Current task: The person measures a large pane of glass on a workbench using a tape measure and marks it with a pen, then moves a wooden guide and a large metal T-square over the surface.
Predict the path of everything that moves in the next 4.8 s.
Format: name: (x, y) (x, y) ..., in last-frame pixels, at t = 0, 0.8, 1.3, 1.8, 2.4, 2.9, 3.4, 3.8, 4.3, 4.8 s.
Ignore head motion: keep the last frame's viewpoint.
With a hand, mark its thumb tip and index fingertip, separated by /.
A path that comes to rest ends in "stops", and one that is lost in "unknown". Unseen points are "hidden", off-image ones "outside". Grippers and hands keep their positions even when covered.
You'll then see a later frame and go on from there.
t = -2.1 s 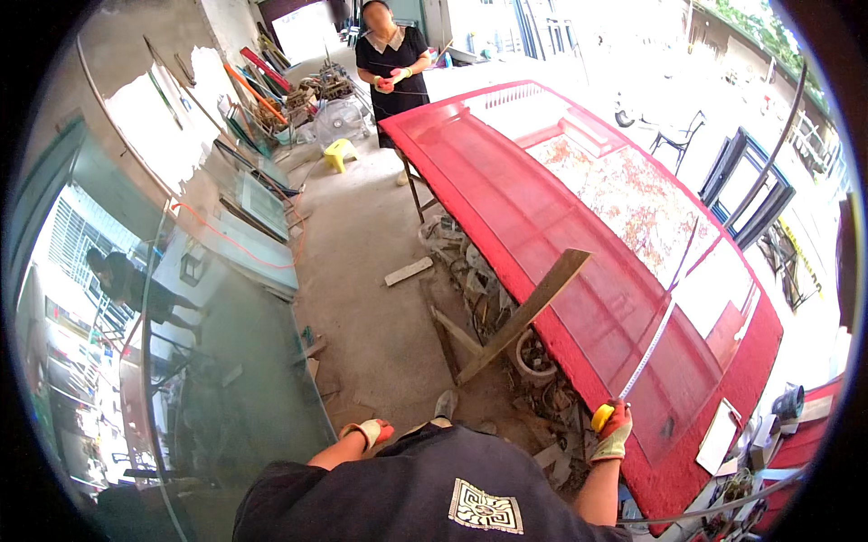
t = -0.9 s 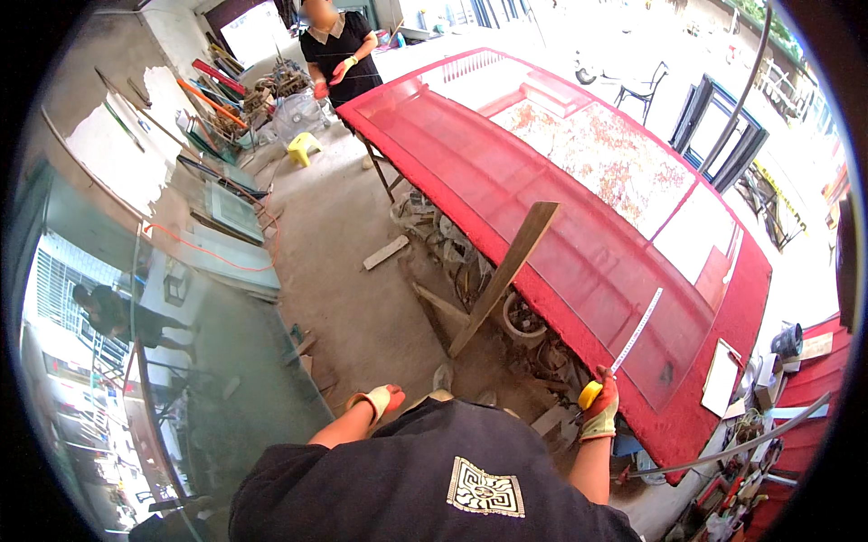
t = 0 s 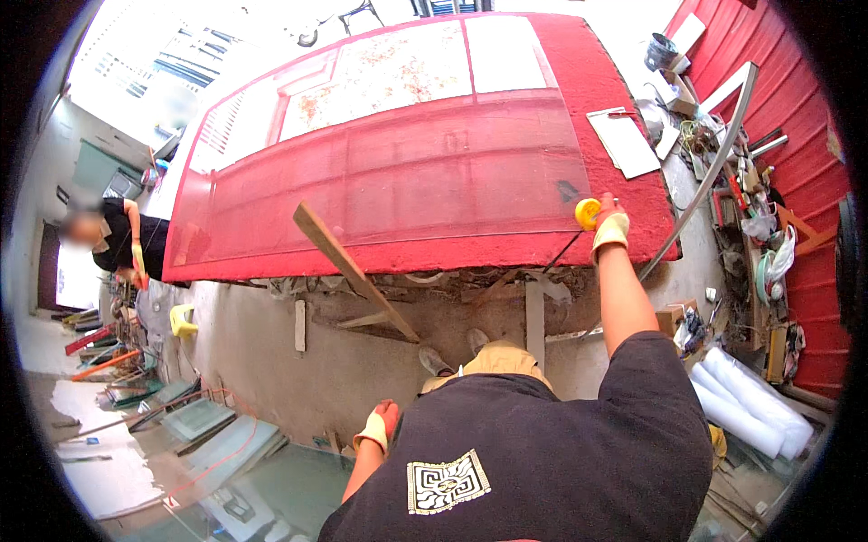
yellow tape measure: (587, 214) (590, 171) stops
left hand: (395, 406)/(391, 400) (423, 217)/(414, 203) stops
right hand: (608, 192)/(605, 205) (614, 203)/(624, 202) (622, 203)/(632, 201) stops

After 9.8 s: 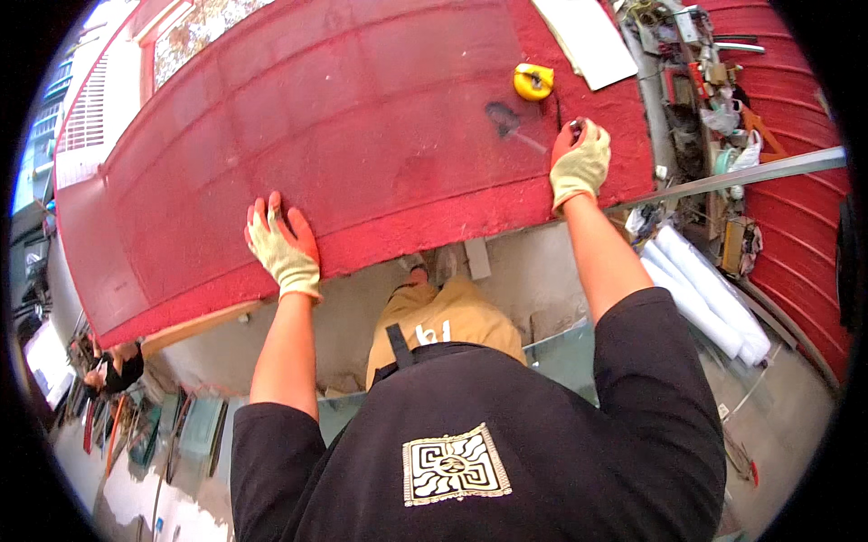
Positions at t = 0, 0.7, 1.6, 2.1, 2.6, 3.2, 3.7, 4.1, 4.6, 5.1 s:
large glass pane: (251, 81) (251, 81) (251, 81) (165, 119) (156, 132) (166, 112) (169, 101) (160, 112) (147, 129) (157, 96)
left hand: (292, 212)/(275, 195) (289, 216)/(273, 199) (294, 200)/(273, 196) (294, 197)/(274, 194) (318, 244)/(317, 244) (332, 229)/(357, 232) (288, 229)/(312, 224) (230, 254)/(252, 243) (239, 246)/(258, 239) (244, 232)/(257, 219)
right hand: (571, 126)/(585, 120) (569, 129)/(582, 123) (531, 69)/(532, 48) (498, 24)/(518, 17) (488, 6)/(492, 23) (512, 16)/(525, 34) (473, 6)/(487, 27) (395, 25)/(407, 41) (394, 24)/(402, 37) (388, 19)/(407, 23)

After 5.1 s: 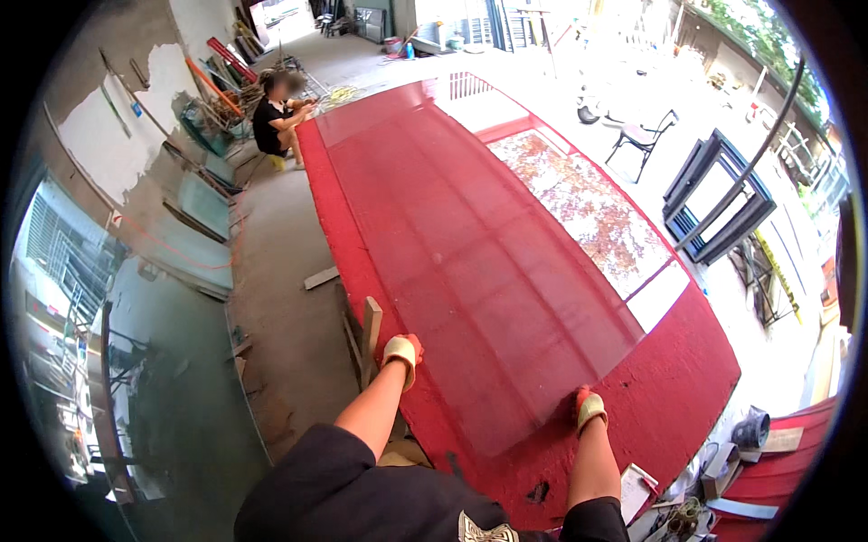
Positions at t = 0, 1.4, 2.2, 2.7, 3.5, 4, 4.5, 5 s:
large glass pane: (495, 230) (462, 273) stops
left hand: (405, 343)/(414, 350) (339, 421)/(336, 424) (298, 437)/(299, 439) (295, 457)/(296, 457) (337, 507)/(356, 491) (309, 488)/(316, 484) (286, 492)/(292, 482) (279, 482)/(284, 473)
right hand: (570, 388)/(570, 398) outside outside outside outside outside outside outside

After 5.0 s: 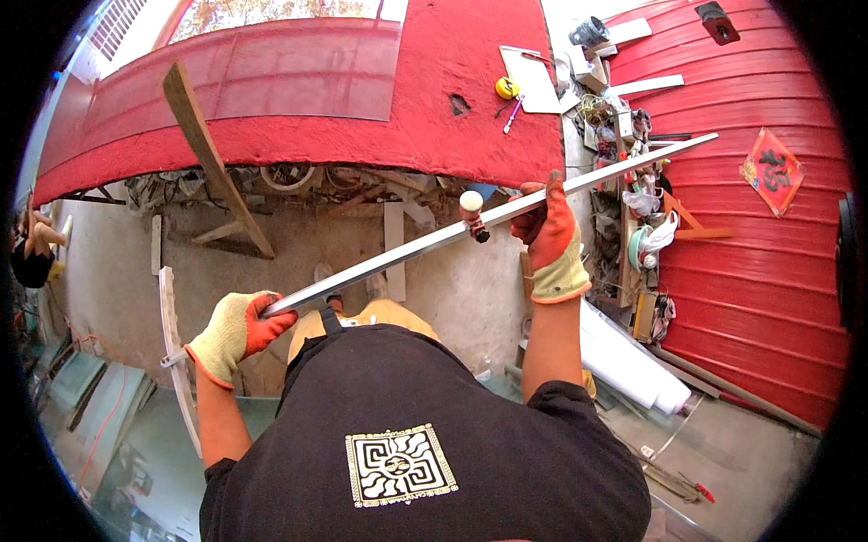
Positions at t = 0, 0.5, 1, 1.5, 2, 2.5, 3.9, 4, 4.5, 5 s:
large metal T-square glass cutter: (471, 225) (439, 211) (456, 169) (453, 121) (403, 101) (378, 131) (519, 145) (519, 142) (487, 143) (473, 147)
left hand: (287, 317)/(282, 309) (262, 308)/(260, 302) (277, 288)/(271, 282) (282, 272)/(275, 270) (271, 269)/(262, 267) (252, 287)/(244, 283) (305, 250)/(300, 239) (304, 248)/(299, 234) (271, 265)/(263, 245) (261, 276)/(255, 245)
right hand: (562, 177)/(526, 188) (542, 159)/(507, 172) (551, 120)/(514, 134) (540, 69)/(500, 84) (489, 38)/(456, 59) (465, 63)/(435, 84) (565, 126)/(533, 136) (564, 124)/(532, 134) (548, 123)/(516, 133) (533, 126)/(500, 145)

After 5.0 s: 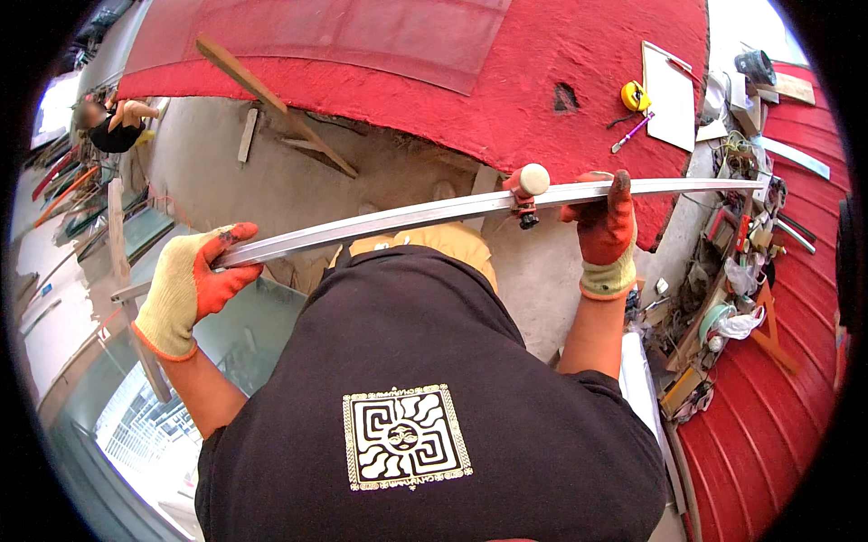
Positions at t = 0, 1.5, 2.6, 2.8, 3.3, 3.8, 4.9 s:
large metal T-square glass cutter: (502, 201) (489, 208) (145, 205) (134, 196) (109, 177) (71, 179) hidden
left hand: (244, 271)/(250, 236) (241, 268)/(240, 233) (162, 292)/(169, 284) (155, 289)/(160, 281) (127, 277)/(129, 272) (95, 254)/(96, 251) (43, 177)/(45, 169)
right hand: (629, 178)/(580, 181) (629, 186)/(584, 179) (138, 208)/(153, 207) (134, 206)/(142, 206) (103, 212)/(106, 208) (103, 184)/(107, 176) (125, 64)/(132, 49)

